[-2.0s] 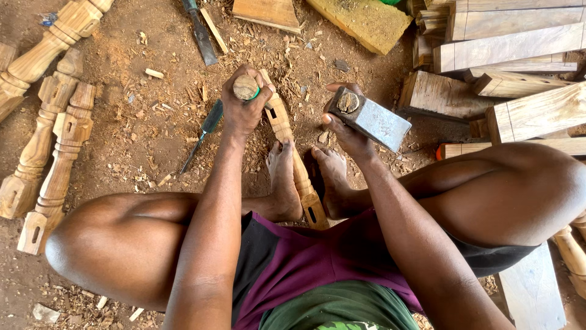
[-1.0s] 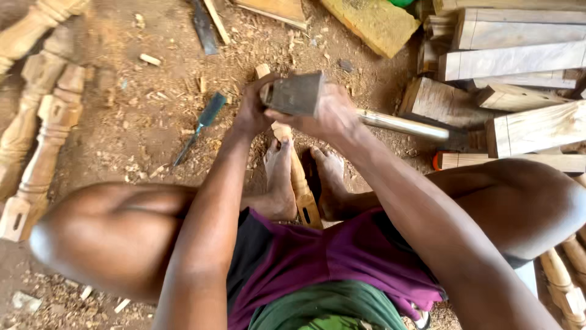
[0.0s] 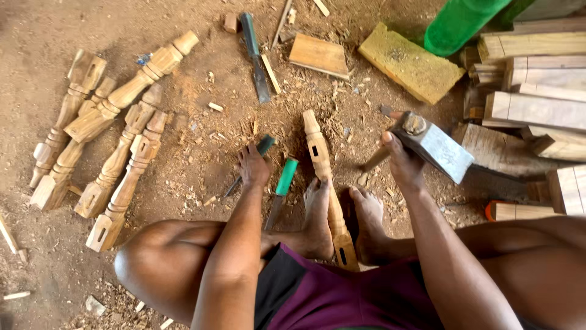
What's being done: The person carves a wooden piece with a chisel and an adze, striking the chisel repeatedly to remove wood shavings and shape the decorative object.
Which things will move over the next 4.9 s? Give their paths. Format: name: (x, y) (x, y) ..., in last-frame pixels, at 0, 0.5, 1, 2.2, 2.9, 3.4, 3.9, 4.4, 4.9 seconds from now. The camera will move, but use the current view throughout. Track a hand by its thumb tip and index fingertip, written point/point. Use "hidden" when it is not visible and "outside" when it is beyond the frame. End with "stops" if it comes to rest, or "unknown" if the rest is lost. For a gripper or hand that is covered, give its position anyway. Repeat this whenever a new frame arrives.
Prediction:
metal-headed adze with wooden handle: (427, 147) (418, 157) (404, 168) (390, 149) (427, 153) (448, 146) (440, 139) (419, 139) (414, 140)
narrow chisel with dark teal handle: (255, 159) (277, 138) (308, 145) (313, 138) (309, 134) (304, 129) (285, 128) (291, 123) (291, 117)
left hand: (268, 158)/(251, 143) (279, 151)/(274, 136) (319, 143)/(315, 138) (323, 129)/(316, 133) (316, 126)/(311, 129) (307, 114)/(301, 111) (288, 109)/(283, 112) (312, 116)/(300, 115) (312, 109)/(302, 99)
right hand: (383, 133)/(389, 119) (377, 150)/(387, 138) (366, 158)/(373, 141) (358, 143)/(366, 126) (385, 145)/(406, 113) (412, 128)/(423, 113) (397, 125)/(413, 106) (370, 134)/(388, 109) (363, 135)/(381, 110)

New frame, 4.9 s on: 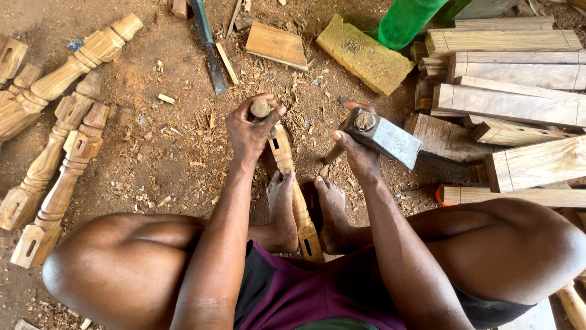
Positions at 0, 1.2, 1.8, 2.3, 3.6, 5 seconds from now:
metal-headed adze with wooden handle: (378, 138) (366, 142) (363, 142) (356, 140) (342, 122) (307, 116)
narrow chisel with dark teal handle: (262, 112) (280, 115) (281, 115) (285, 117) (278, 119) hidden
left hand: (281, 107)/(271, 98) (307, 115)/(292, 116) (308, 115)/(293, 116) (306, 119)/(294, 117) (296, 116)/(287, 117) (279, 121)/(289, 129)
right hand: (331, 133)/(347, 110) (318, 140)/(334, 115) (316, 140)/(332, 115) (311, 143)/(324, 108) (275, 138)/(298, 82) (262, 147)/(267, 115)

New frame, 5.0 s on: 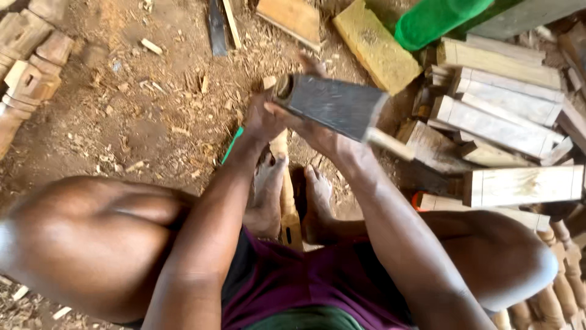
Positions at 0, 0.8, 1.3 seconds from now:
metal-headed adze with wooden handle: (328, 106) (368, 129) (380, 138)
narrow chisel with dark teal handle: hidden (284, 111) (297, 96)
left hand: (282, 101)/(289, 111) (308, 111)/(304, 103) (322, 99)/(313, 97)
right hand: (273, 132)/(281, 95) (327, 115)/(336, 93) (342, 127)/(349, 106)

